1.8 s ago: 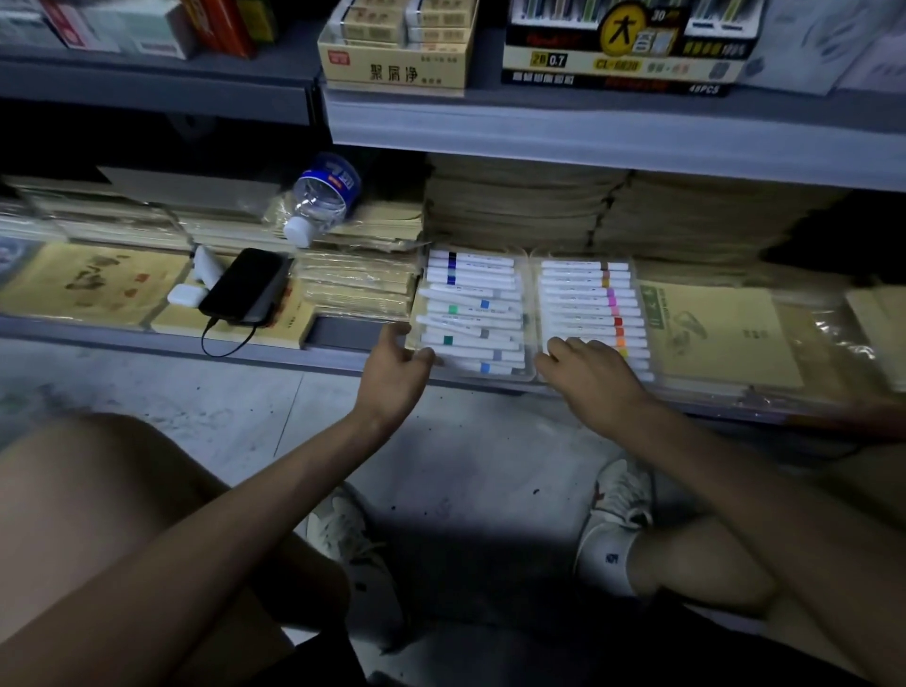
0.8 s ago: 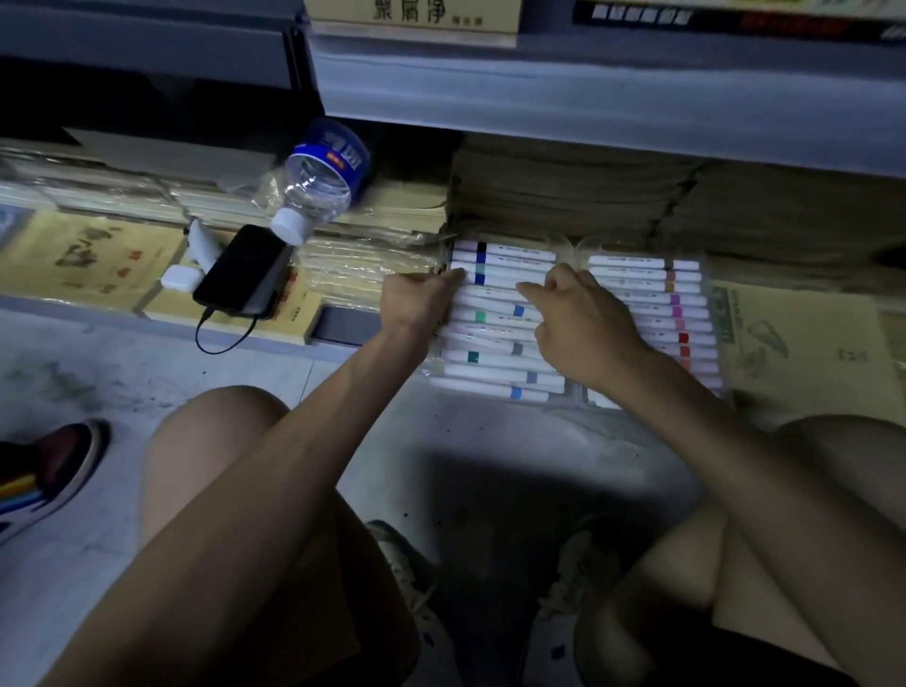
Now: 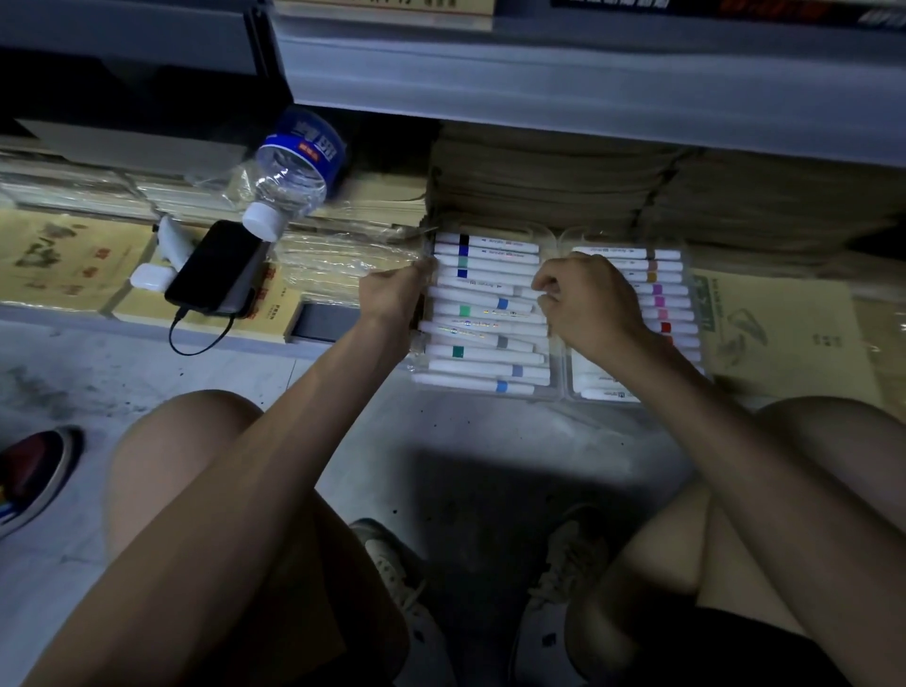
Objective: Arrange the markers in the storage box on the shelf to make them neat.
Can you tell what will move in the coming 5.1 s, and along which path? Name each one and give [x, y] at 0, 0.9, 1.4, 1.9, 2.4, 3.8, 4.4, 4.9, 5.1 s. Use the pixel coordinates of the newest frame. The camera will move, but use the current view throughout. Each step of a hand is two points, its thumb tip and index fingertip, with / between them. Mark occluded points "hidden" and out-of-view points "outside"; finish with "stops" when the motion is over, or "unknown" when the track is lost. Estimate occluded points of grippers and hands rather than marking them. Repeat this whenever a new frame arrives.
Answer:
white marker with pale band: [484, 288] [514, 251] [467, 262] [479, 267] [482, 281] [492, 290] stops
white marker with light blue band: [480, 299] [480, 299] [480, 299] [480, 299] [480, 299] [480, 299] [471, 293] [490, 268] [507, 263]
left hand: [437, 264]/[428, 281] [493, 255]/[488, 250] [475, 257]/[465, 269] [468, 261]/[461, 272] [439, 278]/[432, 285] [449, 278]/[427, 285] [426, 273]/[430, 274] [477, 237]/[475, 226] [445, 217]/[458, 233]
right hand: [547, 296]/[536, 285] [540, 230]/[545, 215] [497, 282]/[507, 266] [503, 281]/[498, 272] [521, 284]/[508, 260] [548, 286]/[525, 284] [536, 296]/[520, 284] [478, 260]/[492, 254] [512, 249]/[522, 239]

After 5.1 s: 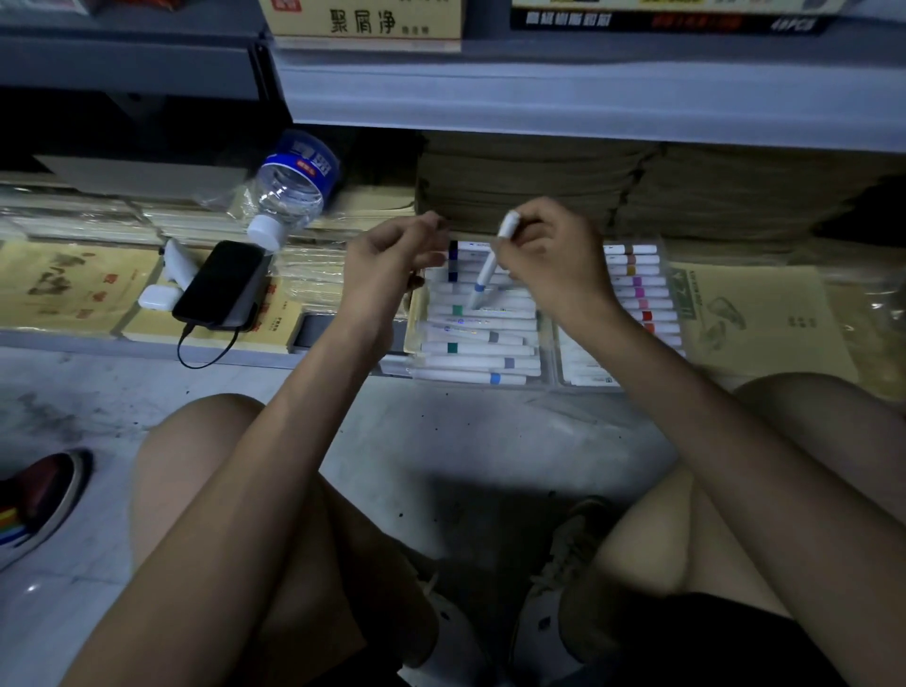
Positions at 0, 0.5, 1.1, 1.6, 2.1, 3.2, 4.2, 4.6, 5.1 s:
white marker with light blue band: [493, 259] [487, 289] [488, 297] [486, 296] [481, 300] stops
left hand: [433, 219]/[446, 234] [432, 287]/[426, 296] [448, 294]/[430, 295] [446, 291]/[429, 297] [446, 294]/[428, 297] [429, 293]/[414, 305] [437, 314]/[426, 313] [418, 303]/[411, 308] [418, 291]/[422, 292]
right hand: [496, 247]/[505, 237] [518, 297]/[524, 284] [519, 298]/[513, 285] [523, 298]/[521, 293] [514, 300]/[508, 291] [523, 308]/[517, 306] [515, 309]/[505, 309] [527, 329]/[524, 318] [542, 325]/[538, 312]

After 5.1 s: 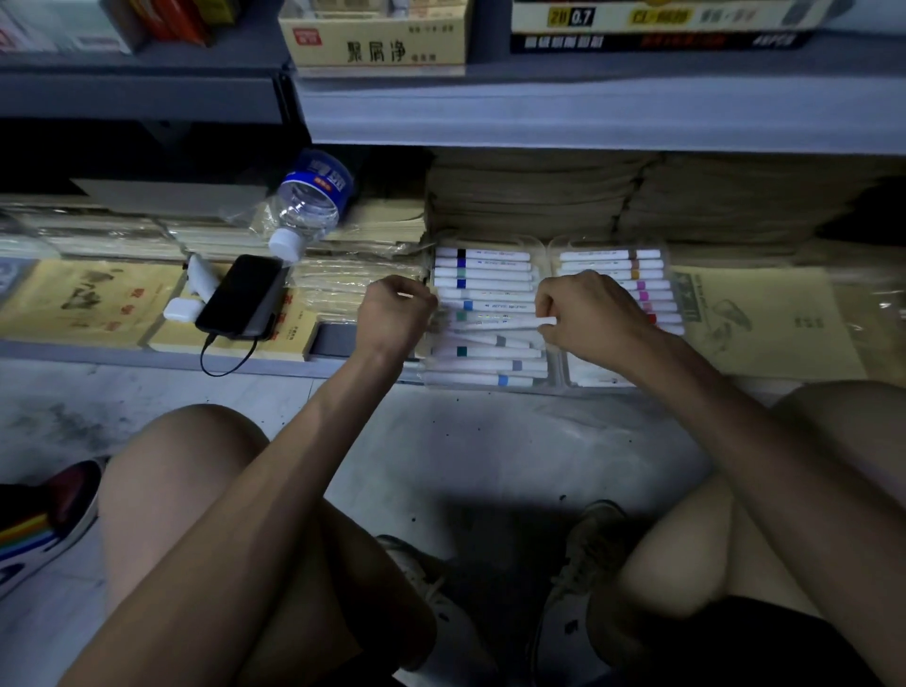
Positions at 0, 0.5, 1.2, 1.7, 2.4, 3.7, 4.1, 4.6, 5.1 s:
white marker with pale band: [498, 324] [536, 303] [555, 301] [507, 279] [486, 325] stops
left hand: [428, 298]/[432, 299] [516, 314]/[525, 286] [554, 288]/[530, 305] [482, 265]/[482, 276] [443, 313]/[431, 327] [458, 321]/[439, 323] [457, 322]/[440, 322] [447, 324]/[428, 319] [435, 326]/[434, 315]
right hand: [548, 329]/[543, 316] [549, 296]/[544, 278] [605, 257]/[598, 243] [534, 303]/[535, 281] [516, 326]/[518, 321] [525, 327]/[523, 324] [523, 333]/[531, 323] [530, 318]/[536, 324] [546, 327]/[548, 337]

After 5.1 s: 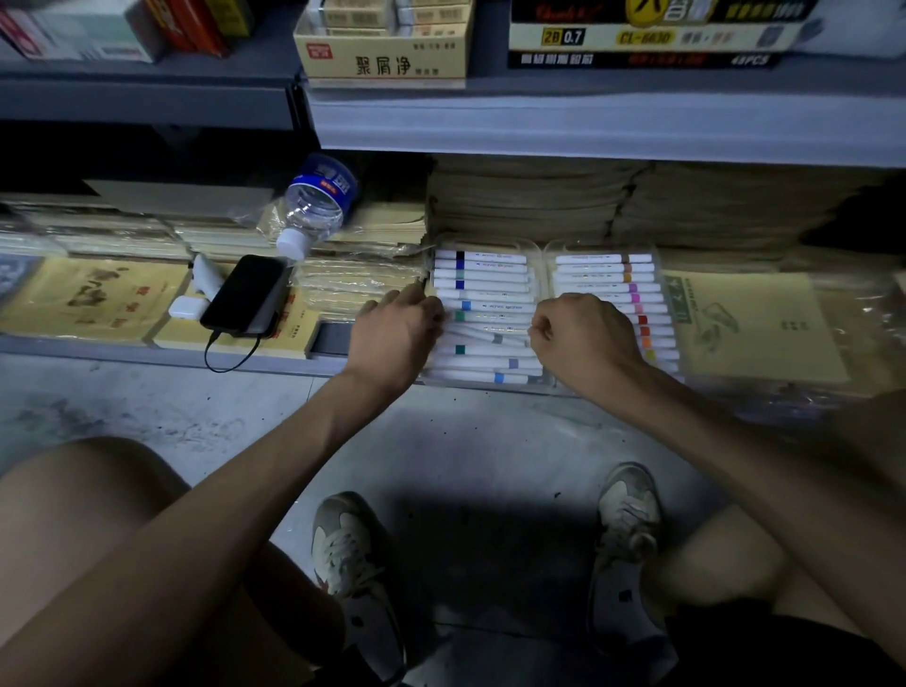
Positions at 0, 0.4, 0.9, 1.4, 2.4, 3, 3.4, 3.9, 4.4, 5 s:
white marker with gray band: [478, 336] [481, 291] [504, 286] [500, 326] [487, 339] stops
left hand: [435, 324]/[433, 313] [479, 275]/[473, 269] [450, 300]/[449, 314] [424, 318]/[425, 319] [452, 337]/[432, 333] [455, 338]/[430, 330] [443, 331]/[429, 328] [452, 336]/[429, 330] [450, 336]/[431, 328] [425, 328]/[433, 329]
right hand: [541, 326]/[542, 336] [476, 302]/[480, 293] [525, 280]/[536, 276] [518, 320]/[532, 319] [518, 337]/[526, 334] [531, 340]/[533, 329] [529, 343]/[528, 334] [533, 339]/[527, 334] [529, 339]/[525, 335] [531, 328]/[532, 327]

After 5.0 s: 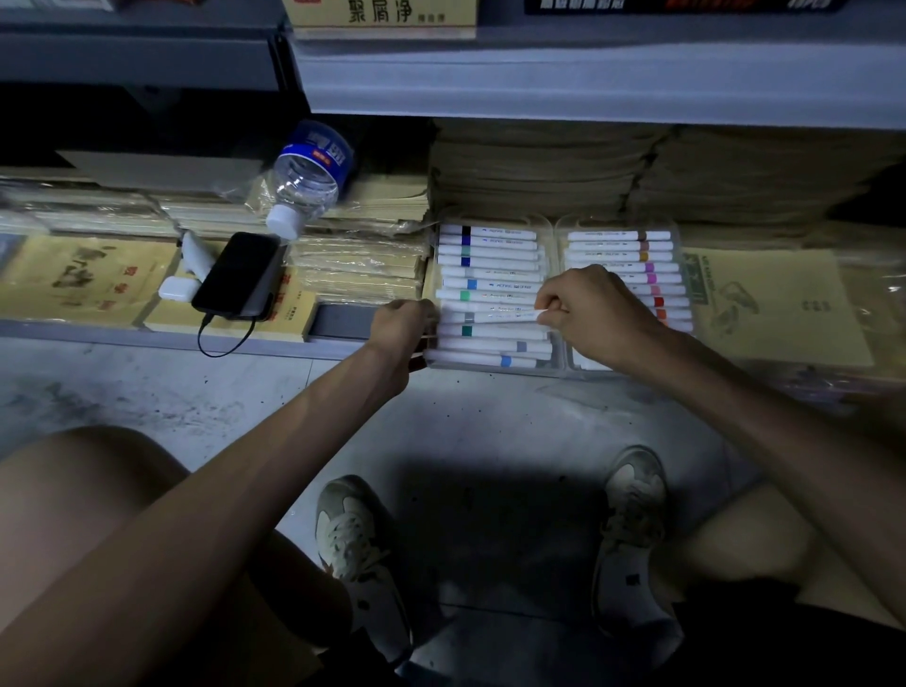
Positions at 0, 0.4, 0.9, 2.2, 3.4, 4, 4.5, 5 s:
white marker with dark green band: [493, 333] [493, 333] [493, 333] [504, 308] [489, 333] stops
white marker with lavender-gray band: [495, 346] [495, 346] [495, 346] [495, 346] [495, 346] [495, 346] [491, 346] [514, 290]
left hand: [428, 311]/[436, 312] [453, 319]/[436, 314] [450, 319]/[435, 314] [444, 333]/[447, 325] [444, 331]/[439, 333] [443, 320]/[439, 330] [420, 325]/[429, 335] [472, 313]/[486, 328]
right hand: [541, 311]/[541, 310] [546, 317]/[538, 312] [537, 323]/[534, 320] [552, 317]/[557, 309] [539, 337]/[534, 331] [538, 337]/[532, 340] [544, 344]/[542, 342] [505, 319]/[501, 304]

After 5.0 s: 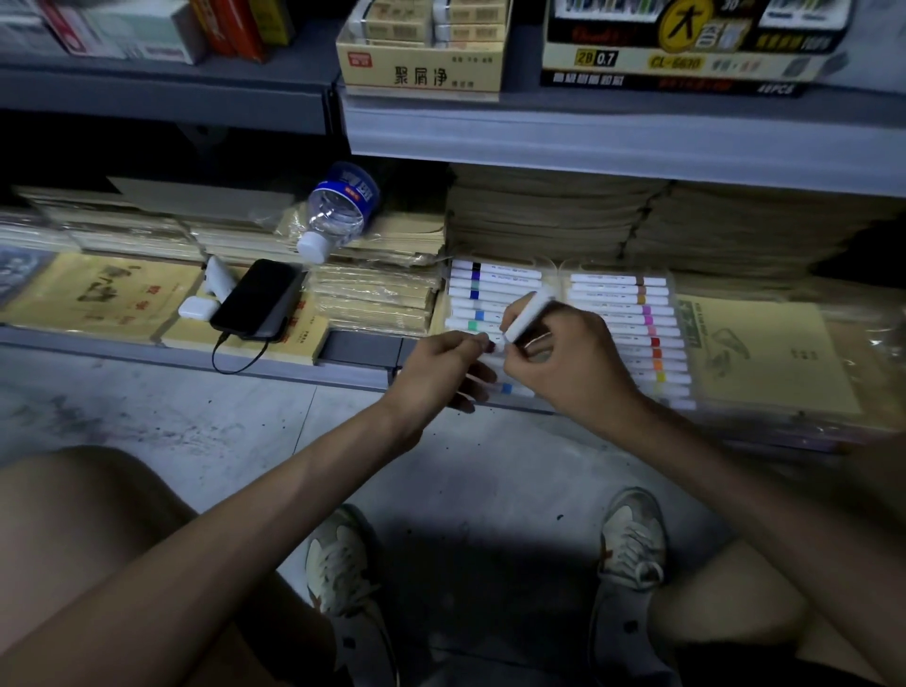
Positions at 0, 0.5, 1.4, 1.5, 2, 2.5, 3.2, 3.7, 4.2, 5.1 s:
white marker with lavender-gray band: [521, 319] [543, 317] [499, 370] [498, 370] [495, 368] [491, 371] [493, 373] stops
white marker with sky blue band: [491, 387] [491, 387] [491, 387] [491, 387] [491, 387] [491, 387] [491, 387] [491, 387] [452, 366] [523, 369]
left hand: [481, 339]/[493, 355] [483, 322]/[489, 323] [440, 335]/[437, 335] [445, 336]/[430, 332] [451, 349]/[446, 361] [452, 366]/[445, 370] [458, 366]/[441, 365] [456, 368]/[436, 386] [429, 348]/[421, 360] [421, 367]/[424, 374]
right hand: [511, 346]/[509, 331] [512, 335]/[514, 318] [534, 375]/[533, 368] [535, 376]/[533, 372] [531, 373]/[529, 370] [525, 377]/[533, 372] [532, 380]/[533, 375] [546, 381]/[536, 384] [522, 362]/[517, 360] [539, 372]/[543, 364]

